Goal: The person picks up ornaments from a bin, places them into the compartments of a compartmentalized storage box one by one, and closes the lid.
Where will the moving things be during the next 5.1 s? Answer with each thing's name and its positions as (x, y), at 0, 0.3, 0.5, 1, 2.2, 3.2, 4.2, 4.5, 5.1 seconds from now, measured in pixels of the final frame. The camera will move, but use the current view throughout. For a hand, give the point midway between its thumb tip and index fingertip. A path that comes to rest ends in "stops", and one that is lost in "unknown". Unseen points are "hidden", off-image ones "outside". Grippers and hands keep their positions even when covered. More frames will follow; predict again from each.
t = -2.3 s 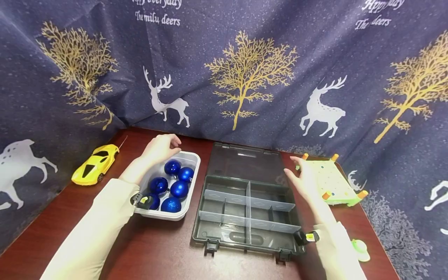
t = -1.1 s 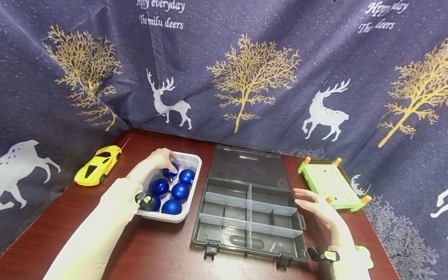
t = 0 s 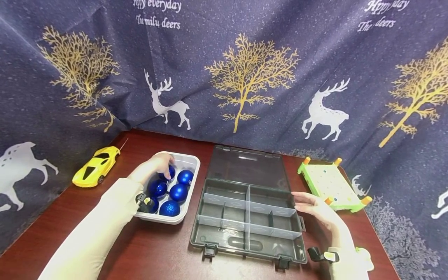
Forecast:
glossy blue ball ornament: (167, 173) (168, 173) (169, 171) (176, 158) (262, 167) (268, 192) (267, 198) stops
left hand: (169, 172) (170, 173) (171, 171) (179, 157) (263, 167) (270, 193) (271, 198) (271, 197) (256, 176)

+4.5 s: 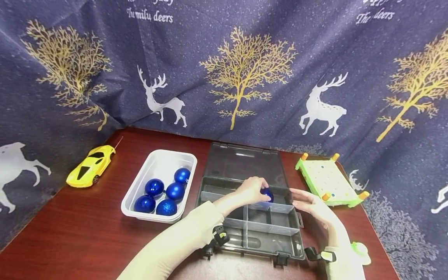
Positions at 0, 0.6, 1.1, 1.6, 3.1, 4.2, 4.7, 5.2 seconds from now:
matte blue ball ornament: (182, 176) (182, 176) (182, 176) (182, 176) (182, 175) (182, 153) (210, 153) (229, 171)
left hand: (268, 194) (253, 173) (203, 160) (185, 166) (182, 176) (182, 153) (209, 153) (232, 170)

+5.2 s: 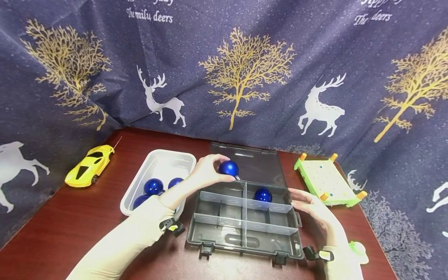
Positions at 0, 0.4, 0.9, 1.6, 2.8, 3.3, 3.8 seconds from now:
matte blue ball ornament: (228, 170) (233, 176) (231, 182) (230, 188) (234, 191) stops
left hand: (231, 170) (235, 175) (234, 182) (232, 189) (232, 185) (209, 169) (185, 164)

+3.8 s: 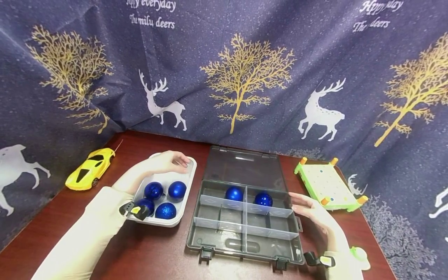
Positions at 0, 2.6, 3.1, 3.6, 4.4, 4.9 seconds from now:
matte blue ball ornament: (177, 190) (175, 190) (174, 177) (180, 161) (233, 177) (264, 188)
left hand: (186, 168) (176, 191) (176, 178) (184, 160) (237, 176) (269, 187)

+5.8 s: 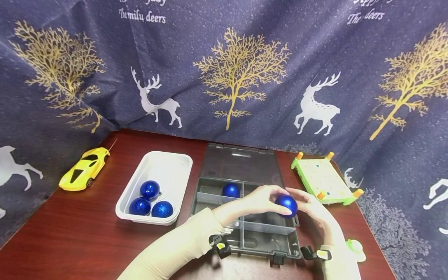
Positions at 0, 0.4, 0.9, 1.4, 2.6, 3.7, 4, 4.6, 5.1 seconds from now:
matte blue ball ornament: (286, 206) (282, 211) (280, 214) (278, 215) stops
left hand: (288, 204) (286, 209) (285, 214) (284, 217) (281, 207) (188, 172) (171, 176) (158, 188) (153, 189)

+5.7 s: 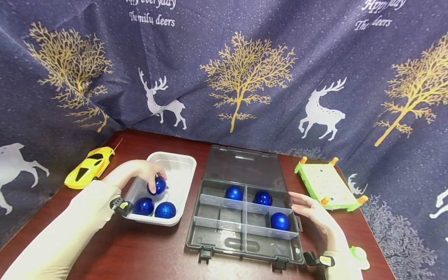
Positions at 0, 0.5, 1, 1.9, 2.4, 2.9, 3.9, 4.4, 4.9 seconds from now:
glossy blue ball ornament: (157, 185) (164, 166) (179, 154) (229, 167) (251, 192) (256, 208) (258, 214) stops
left hand: (158, 186) (166, 168) (179, 153) (229, 166) (252, 191) (259, 208) (260, 217) stops

